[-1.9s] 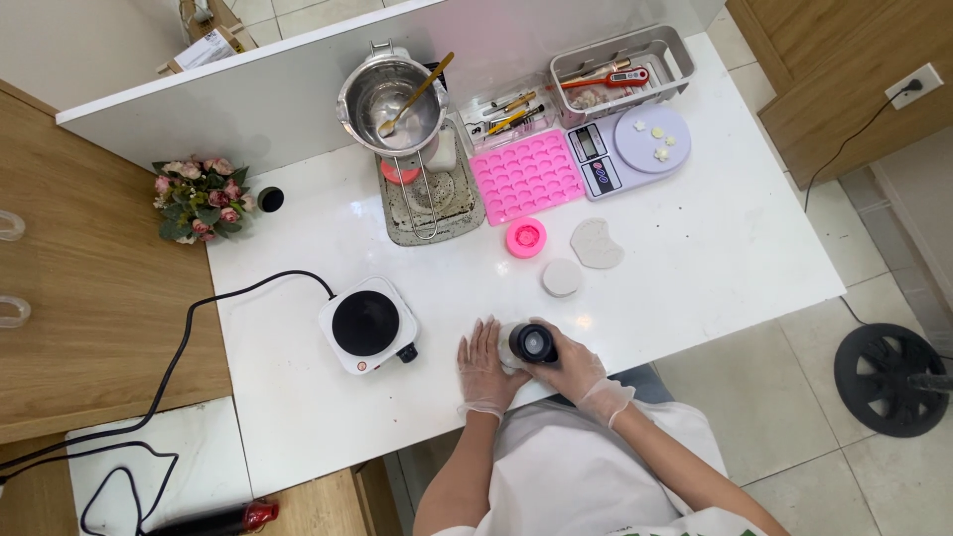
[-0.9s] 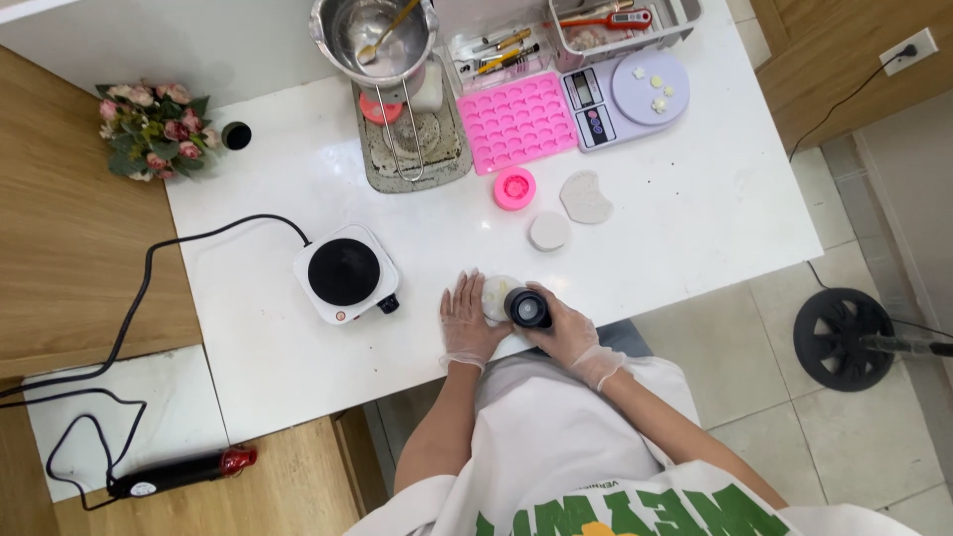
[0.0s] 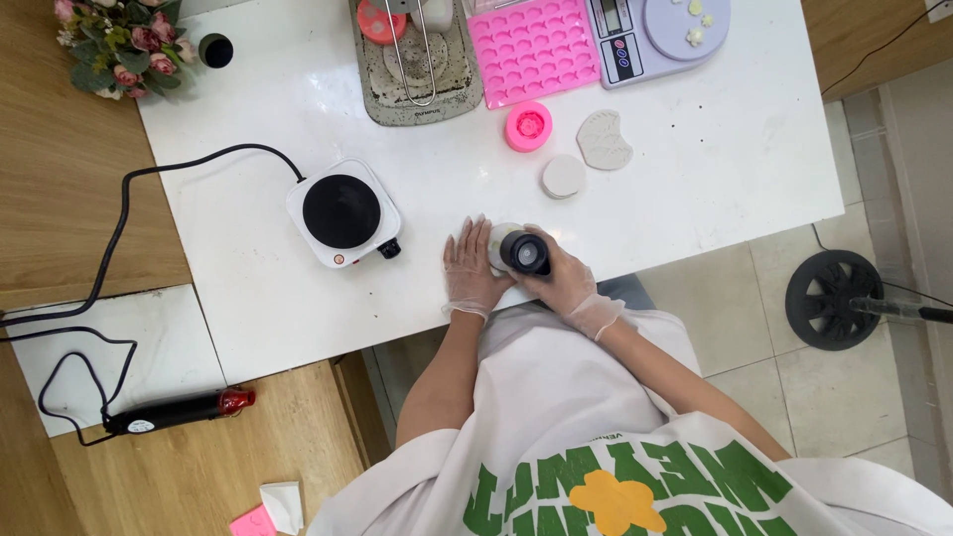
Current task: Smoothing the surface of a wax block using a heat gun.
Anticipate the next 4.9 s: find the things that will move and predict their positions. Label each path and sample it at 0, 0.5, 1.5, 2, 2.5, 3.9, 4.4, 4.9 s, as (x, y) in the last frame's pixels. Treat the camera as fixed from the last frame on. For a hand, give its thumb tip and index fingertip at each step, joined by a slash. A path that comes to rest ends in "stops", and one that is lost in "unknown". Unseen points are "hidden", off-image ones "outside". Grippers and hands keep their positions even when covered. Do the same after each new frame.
black handheld heat gun: (526, 253) (532, 256) (548, 247) (549, 247) (547, 243) (539, 252) (536, 239) (538, 235)
right hand: (513, 282)/(528, 228) (517, 281)/(533, 226) (529, 270)/(555, 231) (540, 274)/(552, 222) (532, 269)/(549, 240) (536, 249)/(542, 236) (536, 237)/(543, 224) (543, 228)/(543, 221)

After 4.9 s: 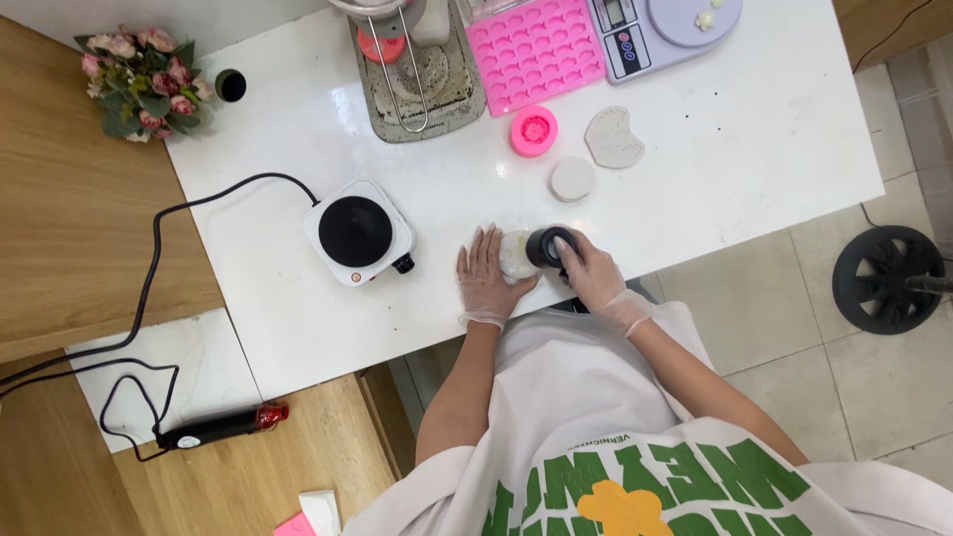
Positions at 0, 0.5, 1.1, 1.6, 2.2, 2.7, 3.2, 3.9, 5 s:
black handheld heat gun: (551, 249) (551, 248) (556, 243) (551, 241) (551, 256) (549, 246) (545, 242) (544, 247) (533, 260)
right hand: (554, 242)/(556, 233) (554, 242)/(553, 224) (565, 235)/(567, 230) (554, 239)/(556, 221) (552, 251)/(556, 238) (551, 240)/(552, 229) (547, 239)/(550, 218) (555, 241)/(548, 219) (537, 251)/(535, 235)

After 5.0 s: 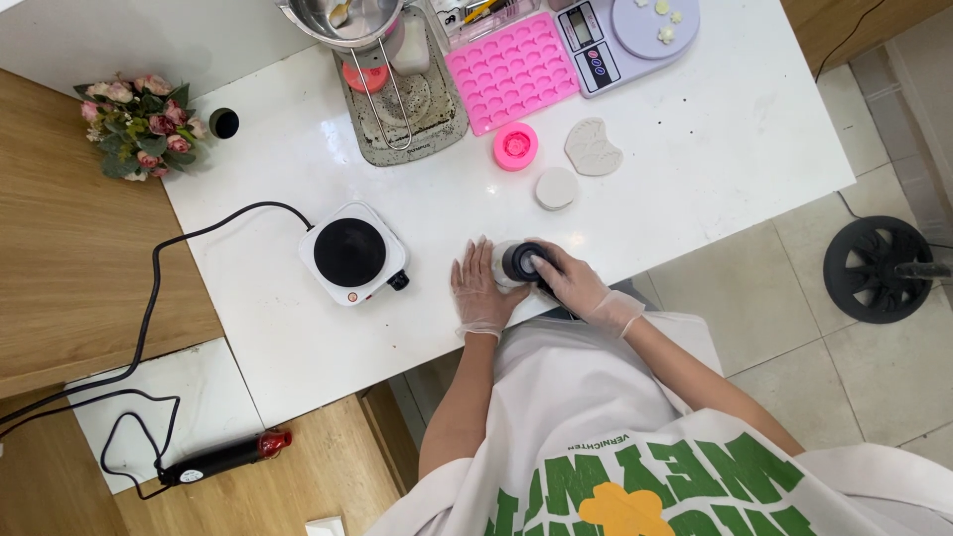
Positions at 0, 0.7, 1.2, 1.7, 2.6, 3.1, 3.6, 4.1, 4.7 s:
black handheld heat gun: (527, 264) (536, 267) (531, 278) (525, 281) (522, 282) (528, 275) (542, 266) (539, 272) (555, 251)
right hand: (529, 254)/(526, 240) (547, 249)/(542, 249) (540, 262)/(539, 263) (535, 267)/(532, 262) (530, 273)/(522, 262) (538, 269)/(533, 258) (555, 247)/(551, 247) (550, 252)/(545, 254) (564, 238)/(565, 235)

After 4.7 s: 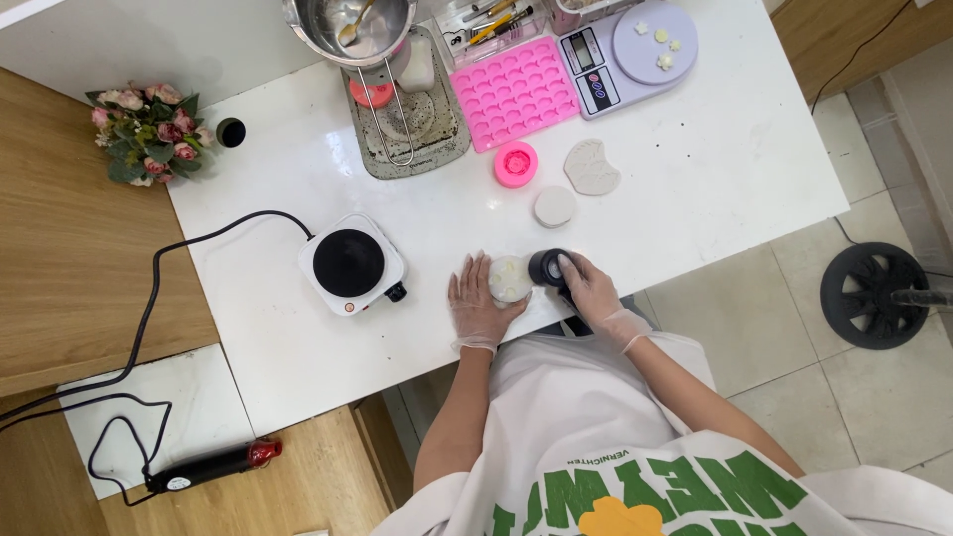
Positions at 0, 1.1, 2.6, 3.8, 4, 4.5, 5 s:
black handheld heat gun: (551, 270) (541, 276) (540, 282) (543, 287) (541, 290) (547, 281) (565, 268)
right hand: (560, 257)/(562, 254) (548, 266)/(549, 257) (545, 277)/(547, 261) (550, 277)/(551, 267) (553, 278)/(549, 270) (560, 266)/(559, 262) (578, 254)/(579, 251)

